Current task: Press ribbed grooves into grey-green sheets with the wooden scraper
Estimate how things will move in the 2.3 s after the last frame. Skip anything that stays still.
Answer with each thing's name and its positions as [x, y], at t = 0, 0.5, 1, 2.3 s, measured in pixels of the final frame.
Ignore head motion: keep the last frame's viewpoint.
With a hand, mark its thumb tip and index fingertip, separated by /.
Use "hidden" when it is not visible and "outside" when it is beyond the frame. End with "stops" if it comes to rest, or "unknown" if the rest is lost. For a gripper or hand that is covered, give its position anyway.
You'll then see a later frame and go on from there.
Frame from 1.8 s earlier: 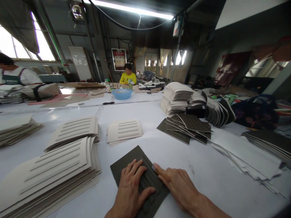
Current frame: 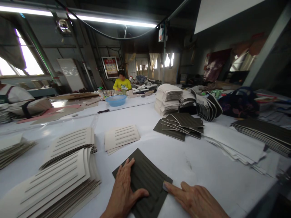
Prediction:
wooden scraper: [170, 190] [144, 156] [160, 192] [160, 175]
left hand: [145, 188]/[134, 160] [146, 192]/[133, 160] [145, 202]/[133, 160] [148, 201]/[135, 163]
right hand: [189, 197]/[167, 185] [149, 172]/[147, 161] [174, 204]/[158, 188] [167, 180]/[156, 170]

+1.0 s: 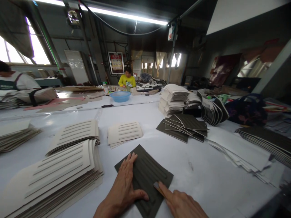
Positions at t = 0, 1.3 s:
wooden scraper: [160, 189] [163, 173]
right hand: [174, 203]/[159, 185] [169, 178]/[159, 168]

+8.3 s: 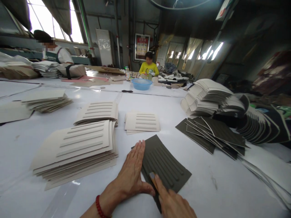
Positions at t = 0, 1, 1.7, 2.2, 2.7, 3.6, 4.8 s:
wooden scraper: hidden [158, 179] [151, 184] [147, 187] [174, 166] [257, 136] hidden
grey-green sheet: [162, 167] [161, 169] [161, 168] [161, 168] [159, 166] [235, 122] [235, 136]
left hand: [155, 194]/[144, 143] [155, 197]/[144, 143] [135, 160]/[145, 149] [133, 160]/[144, 150] [140, 154]/[141, 142] [148, 160]/[148, 156] unknown

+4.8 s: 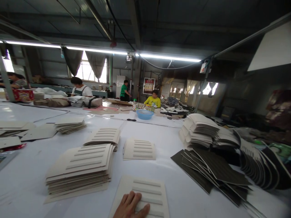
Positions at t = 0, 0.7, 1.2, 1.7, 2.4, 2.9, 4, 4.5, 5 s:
wooden scraper: hidden [194, 216] [203, 188] [171, 200] [168, 207] [168, 208] [167, 211] [166, 211] [165, 208]
grey-green sheet: hidden outside [158, 182] [145, 199] [145, 199] [146, 200] [143, 200] stops

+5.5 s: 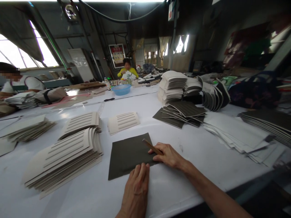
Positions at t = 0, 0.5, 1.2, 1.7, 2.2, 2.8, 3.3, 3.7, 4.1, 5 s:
wooden scraper: [153, 148] [163, 157] [152, 179] [152, 178] [154, 176] [149, 180] [128, 154] [115, 138] [117, 137] [115, 134]
grey-green sheet: [131, 156] [133, 156] [137, 153] [136, 153] [136, 152] [134, 153] [133, 157] [134, 159] [133, 158] [133, 156]
left hand: [141, 180]/[150, 166] [142, 173]/[153, 162] [145, 135]/[144, 136] [145, 136]/[144, 136] [147, 135]/[144, 132] [150, 156]/[151, 139] [128, 195]/[124, 179] [134, 185]/[128, 178] [126, 183]/[127, 175] [128, 183]/[127, 178]
right hand: [155, 159]/[149, 154] [164, 158]/[157, 155] [157, 173]/[151, 162] [158, 170]/[153, 162] [161, 168]/[154, 162] [157, 172]/[148, 164] unknown

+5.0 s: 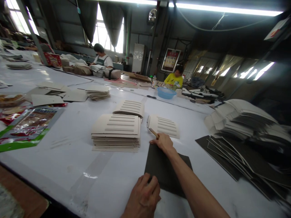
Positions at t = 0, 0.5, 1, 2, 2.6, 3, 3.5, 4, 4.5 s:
wooden scraper: [155, 134] [183, 191] [194, 194] [199, 213] [185, 204] [178, 198] [199, 212] [212, 216] [177, 190]
grey-green sheet: [168, 170] [170, 171] [172, 170] [172, 181] [174, 185] [174, 183] [176, 185] [176, 185] [173, 183]
left hand: [156, 194]/[158, 189] [169, 183]/[170, 192] [166, 181]/[164, 191] [174, 200]/[177, 206] [177, 195]/[178, 207] [177, 192]/[177, 203] [160, 183]/[166, 192] [157, 182]/[160, 189] [177, 183]/[178, 191]
right hand: [152, 139]/[156, 141] [193, 195]/[186, 197] [197, 191]/[193, 200] [202, 208]/outside [190, 203]/[185, 210] [184, 195]/[182, 206] [205, 209]/[195, 206] [212, 211]/[204, 215] [181, 185]/[178, 192]

